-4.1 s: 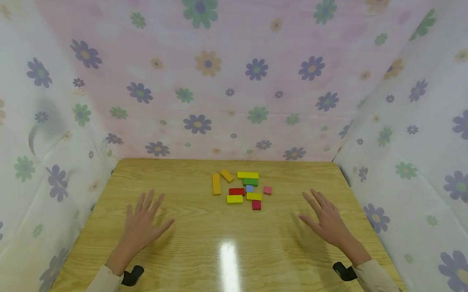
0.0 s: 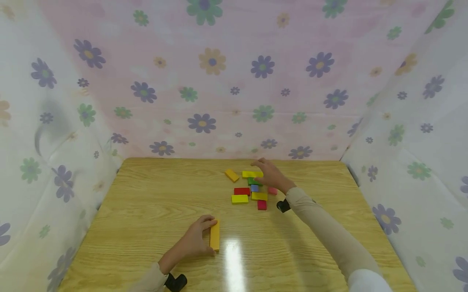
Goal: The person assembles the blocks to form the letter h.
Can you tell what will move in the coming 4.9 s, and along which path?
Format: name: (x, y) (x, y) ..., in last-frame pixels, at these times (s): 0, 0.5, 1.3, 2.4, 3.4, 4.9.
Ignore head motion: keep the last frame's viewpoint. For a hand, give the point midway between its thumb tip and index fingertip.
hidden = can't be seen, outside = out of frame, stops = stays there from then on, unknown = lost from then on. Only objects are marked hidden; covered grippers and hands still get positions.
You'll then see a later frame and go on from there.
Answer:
long orange block: (215, 235) (215, 243) (215, 247) stops
long yellow block: (252, 174) (252, 174) (247, 173) (265, 175) (270, 175) (244, 186)
left hand: (221, 237) (221, 247) (222, 251) stops
right hand: (257, 173) (256, 175) (253, 174) (268, 181) (273, 176) (248, 189)

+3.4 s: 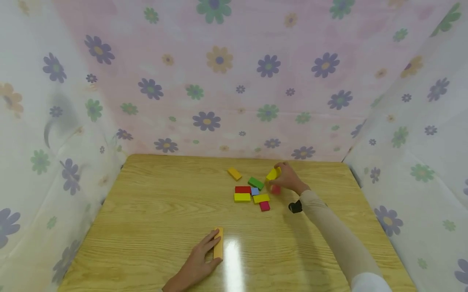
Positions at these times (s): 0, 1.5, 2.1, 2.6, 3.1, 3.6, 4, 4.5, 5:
long yellow block: (273, 174) (248, 184) (239, 191) (231, 197) (224, 205) (221, 209) (219, 212) stops
right hand: (276, 176) (251, 187) (242, 194) (234, 201) (226, 210) (223, 214) (221, 217) stops

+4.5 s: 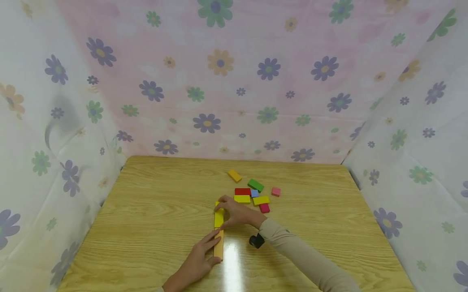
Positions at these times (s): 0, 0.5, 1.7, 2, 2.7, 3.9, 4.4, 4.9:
left hand: (225, 250) (225, 250) (225, 229) stops
right hand: (221, 221) (223, 220) (237, 203) (242, 194) (247, 190) (243, 190) stops

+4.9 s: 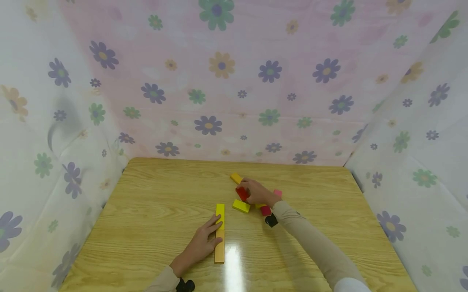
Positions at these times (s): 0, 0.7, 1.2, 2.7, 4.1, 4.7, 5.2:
red rectangular block: (242, 194) (242, 192) (236, 188) (221, 197) stops
right hand: (245, 195) (245, 193) (238, 190) (223, 199) (232, 188) (248, 183) (258, 184)

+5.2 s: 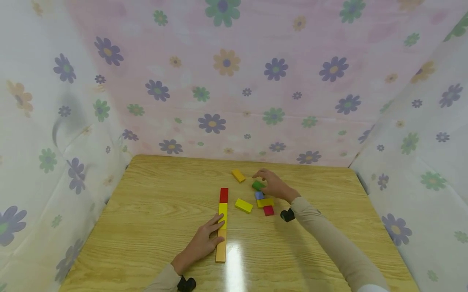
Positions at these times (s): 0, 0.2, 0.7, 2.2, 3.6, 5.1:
green block: (258, 186) (260, 186) (259, 187) (260, 179) (236, 177) (225, 182)
right hand: (262, 184) (266, 186) (264, 189) (262, 182) (239, 178) (226, 184)

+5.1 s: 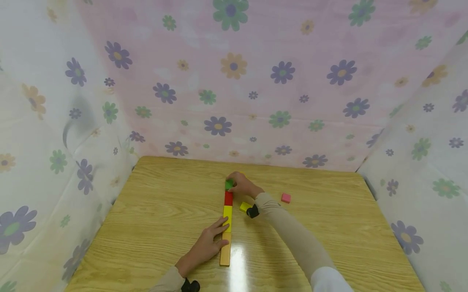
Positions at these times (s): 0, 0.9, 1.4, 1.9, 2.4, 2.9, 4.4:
short yellow block: (246, 207) (246, 207) (246, 207) (246, 207) (246, 207) (246, 207) (256, 217)
right hand: (231, 186) (233, 183) (243, 182) (251, 190) (255, 199) (255, 209) (259, 219)

